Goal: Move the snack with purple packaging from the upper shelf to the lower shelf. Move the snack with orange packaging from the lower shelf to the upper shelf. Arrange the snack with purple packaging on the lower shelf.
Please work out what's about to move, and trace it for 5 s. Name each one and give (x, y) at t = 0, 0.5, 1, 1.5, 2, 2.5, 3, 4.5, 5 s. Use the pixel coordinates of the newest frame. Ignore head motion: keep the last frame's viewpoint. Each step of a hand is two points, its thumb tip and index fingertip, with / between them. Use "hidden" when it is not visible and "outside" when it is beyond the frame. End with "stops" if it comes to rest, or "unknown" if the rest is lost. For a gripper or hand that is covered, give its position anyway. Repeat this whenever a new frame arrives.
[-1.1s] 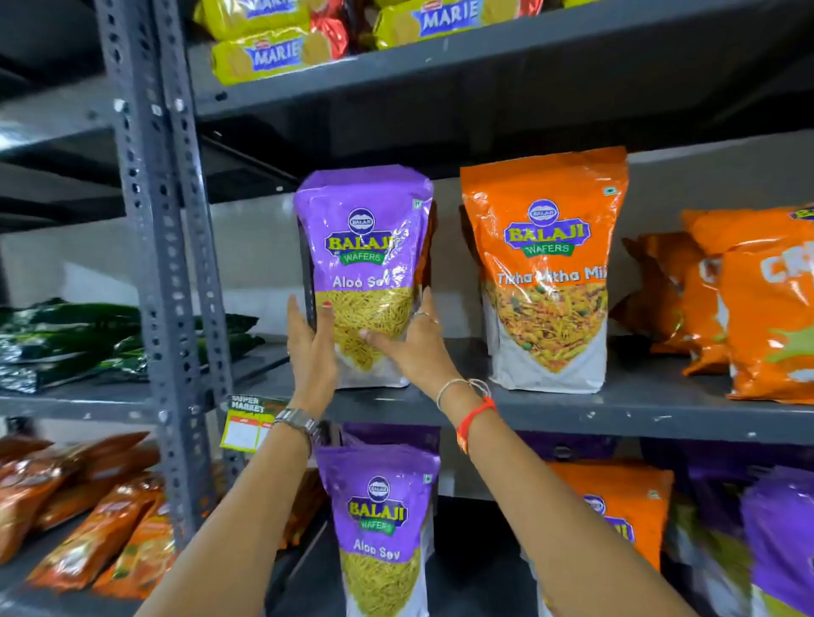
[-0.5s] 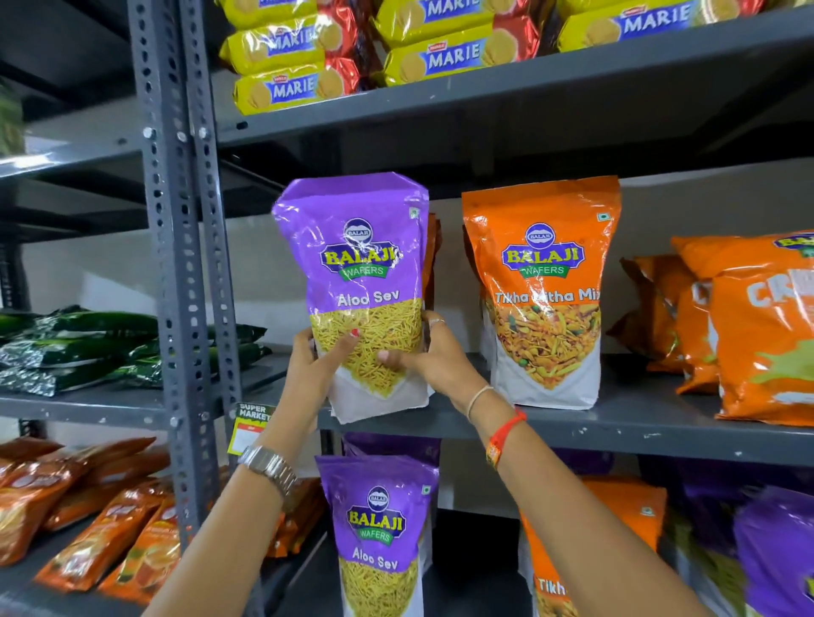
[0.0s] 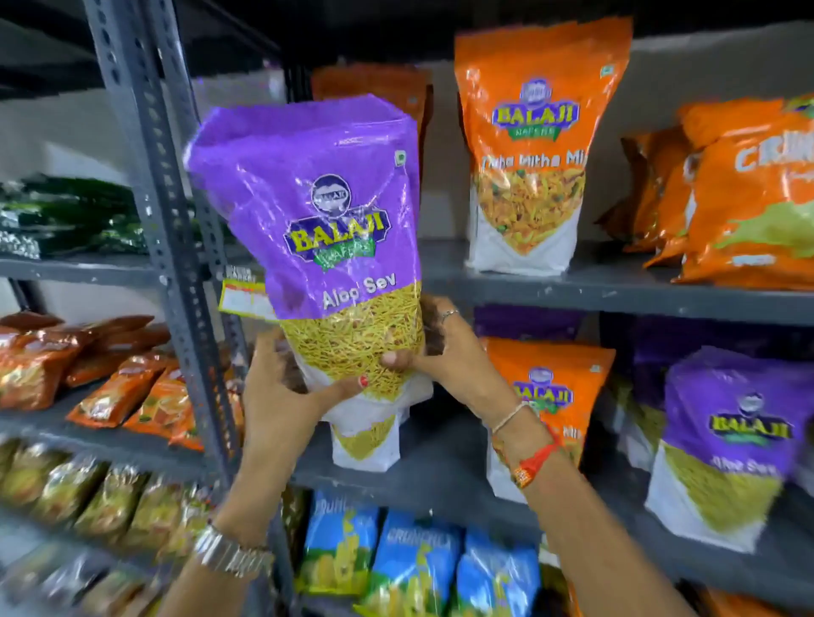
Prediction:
purple Balaji Aloo Sev snack pouch: (333, 265) (402, 431) (439, 402) stops
orange Balaji Tikha Mitha Mix snack pouch: (543, 417) (543, 417) (543, 417) (543, 417) (538, 417) (510, 398) (403, 184) (364, 240) (364, 240)
left hand: (369, 383)/(314, 329) (422, 520)/(377, 481) (453, 471)/(411, 440) (489, 465)/(471, 443) (520, 468)/(498, 438) (489, 460)/(468, 420) (375, 260)/(365, 238) (378, 375)/(361, 369) (431, 447)/(423, 421)
right hand: (384, 364)/(405, 307) (431, 501)/(437, 451) (462, 463)/(466, 430) (532, 467)/(578, 449) (532, 482)/(565, 463) (511, 477)/(543, 453) (405, 268)/(446, 261) (460, 390)/(472, 377) (451, 431)/(465, 412)

